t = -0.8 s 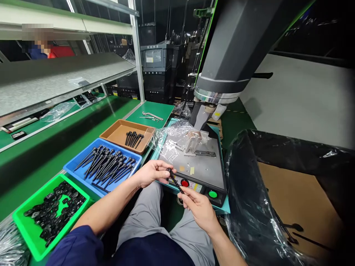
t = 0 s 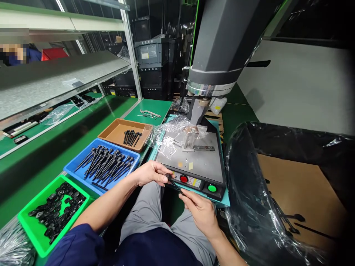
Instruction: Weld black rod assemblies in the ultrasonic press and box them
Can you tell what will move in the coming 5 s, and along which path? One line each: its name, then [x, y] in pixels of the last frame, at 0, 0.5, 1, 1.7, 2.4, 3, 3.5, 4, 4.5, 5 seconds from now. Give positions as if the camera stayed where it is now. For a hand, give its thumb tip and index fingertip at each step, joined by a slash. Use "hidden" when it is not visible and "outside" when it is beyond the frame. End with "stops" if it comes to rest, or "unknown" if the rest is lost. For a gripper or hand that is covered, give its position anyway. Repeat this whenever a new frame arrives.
black plastic rod with round head: [177, 185] [186, 187] [194, 201] [193, 164] [193, 137] stops
small black round cap: [169, 177] [185, 184] [194, 187] hidden hidden [193, 128] stops
left hand: [169, 180]/[171, 172] [188, 188]/[188, 184] [179, 168]/[176, 166] [182, 159]/[181, 157] [184, 160]/[181, 158] [184, 159]/[182, 158] [182, 158]/[178, 157] [175, 162]/[172, 161] [160, 168]/[155, 162] [159, 169]/[155, 163]
right hand: [184, 196]/[180, 189] [189, 191]/[184, 183] [196, 188]/[194, 185] [186, 160]/[185, 159] [194, 132]/[196, 130] [194, 128]/[193, 124] [209, 136]/[204, 134] [223, 141]/[214, 145] [214, 185]/[224, 178] [214, 187]/[225, 180]

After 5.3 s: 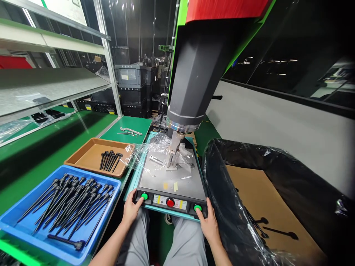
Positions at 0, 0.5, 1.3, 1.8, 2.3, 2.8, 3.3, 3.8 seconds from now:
black plastic rod with round head: [172, 159] [172, 159] [172, 159] [172, 159] [176, 155] [175, 163] [188, 201] [168, 204]
small black round cap: [175, 148] [175, 148] [175, 148] [175, 148] [176, 149] [180, 157] [193, 194] [173, 197]
left hand: [142, 197]/[138, 189] [142, 196]/[138, 189] [164, 180]/[166, 179] [164, 171]/[165, 168] [167, 168]/[169, 167] [164, 166]/[166, 164] [172, 196]/[171, 195] [173, 208]/[173, 205]
right hand: [198, 208]/[207, 198] [190, 183]/[196, 175] [185, 180]/[180, 180] [184, 158]/[178, 157] [174, 150]/[176, 147] [179, 157]/[180, 155] [191, 198]/[192, 191] [171, 205]/[172, 195]

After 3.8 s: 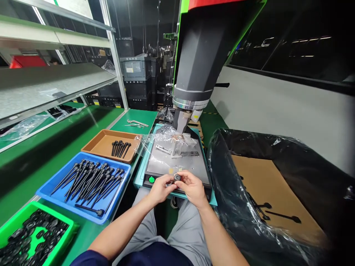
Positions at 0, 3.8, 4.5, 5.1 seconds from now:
small black round cap: hidden [141, 191] [162, 188] [166, 190]
left hand: [177, 187]/[177, 184] [140, 193]/[143, 188] [161, 190]/[164, 183] [166, 192]/[170, 185]
right hand: [175, 182]/[176, 175] [176, 211]/[175, 208] [173, 198]/[169, 199] [175, 202]/[171, 204]

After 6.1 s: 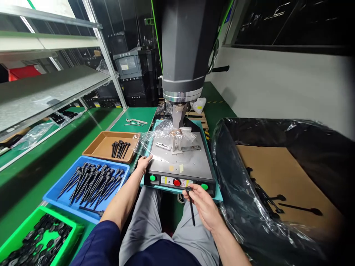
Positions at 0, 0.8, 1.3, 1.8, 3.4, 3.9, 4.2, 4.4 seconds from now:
black plastic rod with round head: [191, 207] [167, 193] [172, 161] [177, 141] hidden [175, 140] stops
small black round cap: [188, 189] hidden hidden [178, 134] hidden [177, 132] stops
right hand: [190, 190]/[187, 186] [169, 175]/[168, 175] [174, 150]/[175, 147] [178, 136]/[178, 133] unknown

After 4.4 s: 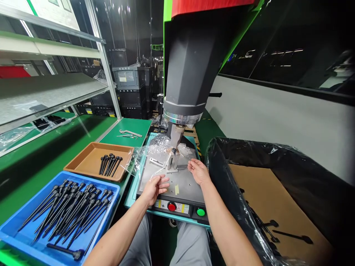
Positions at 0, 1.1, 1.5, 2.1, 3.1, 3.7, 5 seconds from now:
black plastic rod with round head: [172, 160] [172, 160] [172, 160] [172, 160] [172, 160] [174, 158] [180, 204]
small black round cap: [174, 150] [174, 150] hidden hidden hidden [174, 150] [189, 199]
right hand: [191, 162]/[192, 160] [203, 212]/[211, 202] [203, 211]/[212, 201] [202, 212]/[213, 201] [211, 211]/[213, 203] [177, 161]/[178, 155] unknown

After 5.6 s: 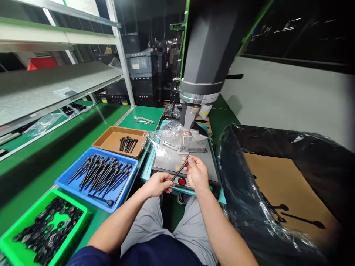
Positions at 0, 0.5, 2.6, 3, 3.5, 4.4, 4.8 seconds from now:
black plastic rod with round head: [180, 170] [107, 202] hidden hidden hidden hidden hidden
black plastic rod with round head: hidden hidden hidden hidden hidden [240, 186] [190, 181]
left hand: [176, 183]/[177, 185] [110, 186]/[112, 183] unknown
right hand: [189, 158]/[189, 158] [175, 170]/[175, 168] unknown

